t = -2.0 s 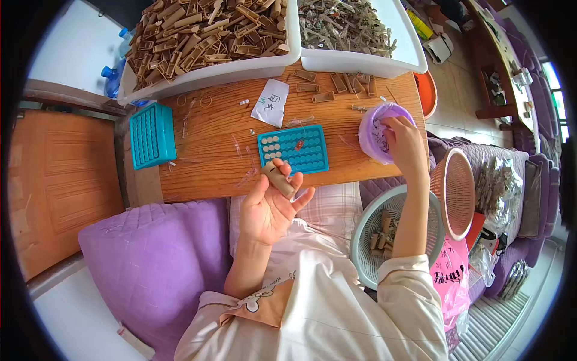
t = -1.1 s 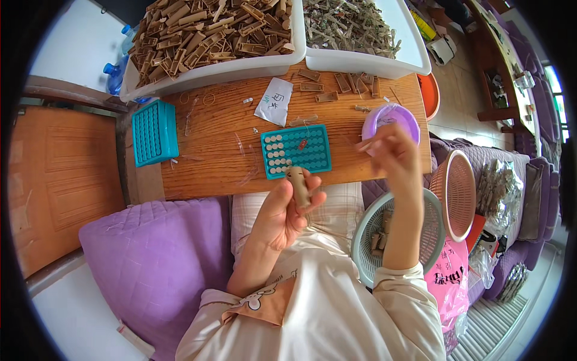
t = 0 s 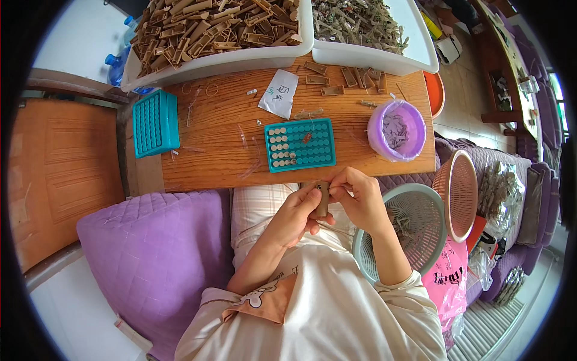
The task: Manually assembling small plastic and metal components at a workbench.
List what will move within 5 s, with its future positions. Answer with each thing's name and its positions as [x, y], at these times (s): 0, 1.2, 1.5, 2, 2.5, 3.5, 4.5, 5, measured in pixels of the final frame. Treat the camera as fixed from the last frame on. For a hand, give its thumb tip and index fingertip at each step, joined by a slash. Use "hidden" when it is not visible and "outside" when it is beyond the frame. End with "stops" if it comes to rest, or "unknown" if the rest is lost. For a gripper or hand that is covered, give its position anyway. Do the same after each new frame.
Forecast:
brown plastic housing half: hidden [291, 37] [310, 37] [303, 179] [303, 186] [262, 183] [266, 176] [260, 170]
LED strip with metal contacts: hidden [325, 132] [317, 159] [297, 173] [301, 183] [261, 183] [264, 177] [261, 171]
left hand: [314, 185]/[331, 187] [316, 156]/[319, 147] [306, 179]/[304, 162] [295, 180]/[290, 162] [307, 188]/[303, 163] [255, 191]/[253, 163] [262, 184]/[254, 158] [256, 171]/[255, 154]
right hand: [333, 188]/[336, 187] [299, 39]/[300, 24] [329, 29]/[323, 30] [306, 169]/[303, 159] [303, 188]/[308, 164] [293, 186]/[302, 182] [280, 188]/[282, 149] [286, 153]/[281, 136]

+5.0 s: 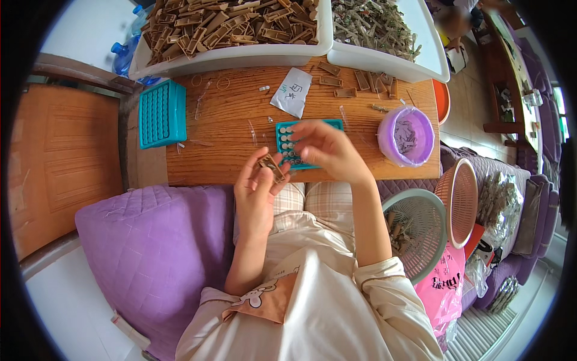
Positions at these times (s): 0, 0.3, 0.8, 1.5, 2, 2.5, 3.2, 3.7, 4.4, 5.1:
brown plastic housing half: [271, 168] [260, 168] [267, 171] [279, 184] [283, 186] [294, 190] [269, 195] [276, 191] [301, 191] [305, 208]
LED strip with metal contacts: [272, 169] [276, 177] [282, 178] hidden hidden hidden hidden hidden hidden hidden
left hand: [268, 168]/[267, 151] [254, 164]/[254, 146] [260, 165]/[263, 149] [277, 178]/[283, 166] [283, 182]/[288, 171] [300, 196]/[298, 175] [268, 195]/[278, 183] [275, 188]/[281, 175] [305, 200]/[303, 179] [308, 220]/[316, 203]
right hand: [300, 151]/[295, 135] [305, 127]/[304, 118] [309, 153]/[310, 147] [299, 173]/[294, 163] [312, 161]/[311, 155] [306, 191]/[306, 186] [289, 171]/[299, 156] [316, 157]/[317, 152] [307, 195]/[311, 190] [319, 147]/[316, 126]

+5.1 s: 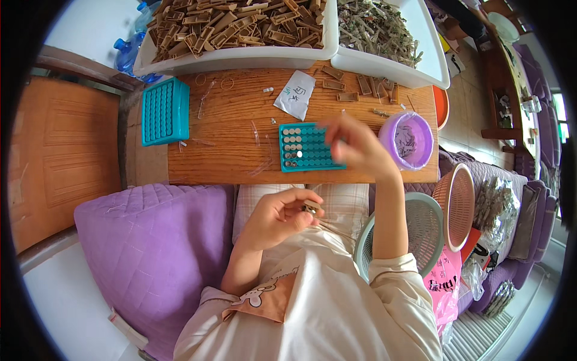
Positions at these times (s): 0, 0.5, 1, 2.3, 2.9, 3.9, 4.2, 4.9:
brown plastic housing half: [309, 208] [289, 177] [294, 170] [297, 181] [294, 179] [303, 176] [300, 180] [317, 191]
brown plastic cover half: [347, 97] [351, 96] [315, 170] [305, 179] [303, 178] [309, 178] [306, 183] [322, 193]
LED strip with metal contacts: hidden hidden hidden hidden [321, 190] [328, 199] [321, 206] [333, 210]
small white plastic tab: hidden hidden hidden hidden hidden [387, 148] [329, 162] [326, 174]
left hand: [312, 220]/[320, 204] [283, 174]/[289, 157] [286, 175]/[286, 149] [275, 185]/[301, 161] [275, 173]/[302, 162] [281, 171]/[300, 155] [280, 168]/[307, 161] [304, 180]/[317, 168]
right hand: [325, 150]/[322, 130] [345, 100]/[354, 102] [315, 185]/[321, 167] [324, 201]/[322, 180] [397, 133]/[399, 131] [393, 139]/[390, 136] [340, 156]/[340, 154] [336, 167]/[332, 163]

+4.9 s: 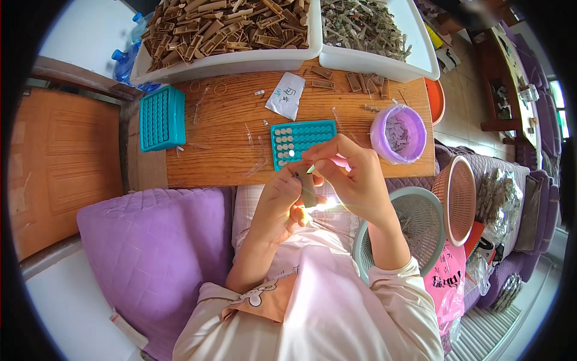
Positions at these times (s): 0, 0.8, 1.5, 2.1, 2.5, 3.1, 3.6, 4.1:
brown plastic housing half: [306, 187] [307, 185] [317, 195] [333, 207] [356, 209] hidden hidden hidden
brown plastic cover half: [307, 187] [309, 185] [319, 195] [337, 207] [358, 210] hidden hidden hidden
LED strip with metal contacts: [323, 205] [321, 206] [319, 189] [318, 172] [363, 172] hidden hidden hidden
LED strip with metal contacts: [371, 108] [371, 108] [371, 108] [371, 108] [371, 108] [371, 108] [361, 117] [348, 129]
left hand: [291, 175]/[305, 164] [293, 168]/[311, 165] [310, 185]/[324, 172] [329, 230]/[330, 229] [330, 224]/[332, 223] [356, 109]/[356, 103] [380, 82]/[373, 75] [337, 101]/[337, 95]
right hand: [321, 161]/[317, 158] [320, 170]/[320, 169] [335, 181]/[334, 181] [367, 202]/[328, 201] [386, 216]/[355, 199] [417, 235]/[417, 228] [427, 195]/[429, 182] [355, 42]/[352, 34]

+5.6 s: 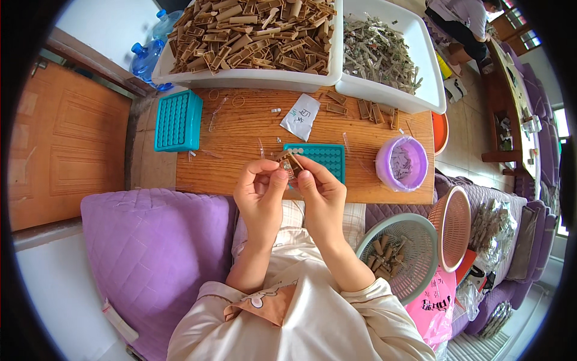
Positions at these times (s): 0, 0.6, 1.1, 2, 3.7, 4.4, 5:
LED strip with metal contacts: [286, 168] [286, 173] [280, 174] [276, 166] [267, 176] [275, 184] [280, 192]
brown plastic housing half: [291, 164] [292, 171] [279, 173] [272, 162] [268, 175] [277, 185] [282, 195]
left hand: [284, 173]/[275, 166] [279, 178]/[268, 176] [277, 172]/[287, 159] [276, 164]/[278, 150] [266, 170]/[266, 156] [276, 181]/[277, 166] [282, 190]/[287, 180]
right hand: [299, 172]/[293, 157] [296, 188]/[297, 169] [287, 185]/[285, 171] [284, 188]/[293, 163] [308, 162]/[311, 152] [306, 172]/[307, 166] [309, 167]/[315, 155]

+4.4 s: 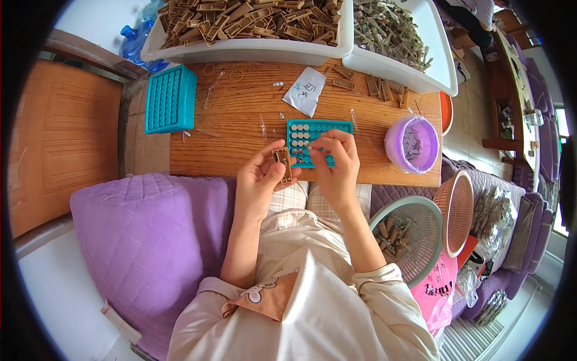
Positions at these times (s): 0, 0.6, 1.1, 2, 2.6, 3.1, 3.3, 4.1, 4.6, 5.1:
LED strip with metal contacts: [282, 165] [287, 173] [293, 175] hidden hidden hidden hidden hidden hidden hidden
brown plastic housing half: [282, 165] [288, 176] [294, 178] [287, 176] [300, 179] [307, 188] [308, 192] [293, 178] [288, 171] [286, 167]
brown plastic cover half: [343, 84] [343, 84] [343, 84] [343, 84] [343, 84] [343, 84] [343, 84] [343, 84] [349, 81] [312, 160]
left hand: [281, 161]/[282, 144] [287, 171]/[292, 160] [294, 173]/[299, 162] [288, 172]/[294, 161] [302, 183]/[304, 166] [313, 194]/[311, 176] [312, 199]/[312, 181] [287, 174]/[291, 155] [278, 167]/[287, 149] [280, 174]/[275, 149]
right hand: [314, 150]/[315, 145] [315, 144]/[321, 132] [313, 161]/[316, 155] [315, 136]/[319, 133] [312, 176]/[314, 170] [320, 194]/[320, 183] [318, 195]/[314, 170] [350, 91]/[352, 86] [353, 85]/[355, 83] [325, 162]/[315, 148]

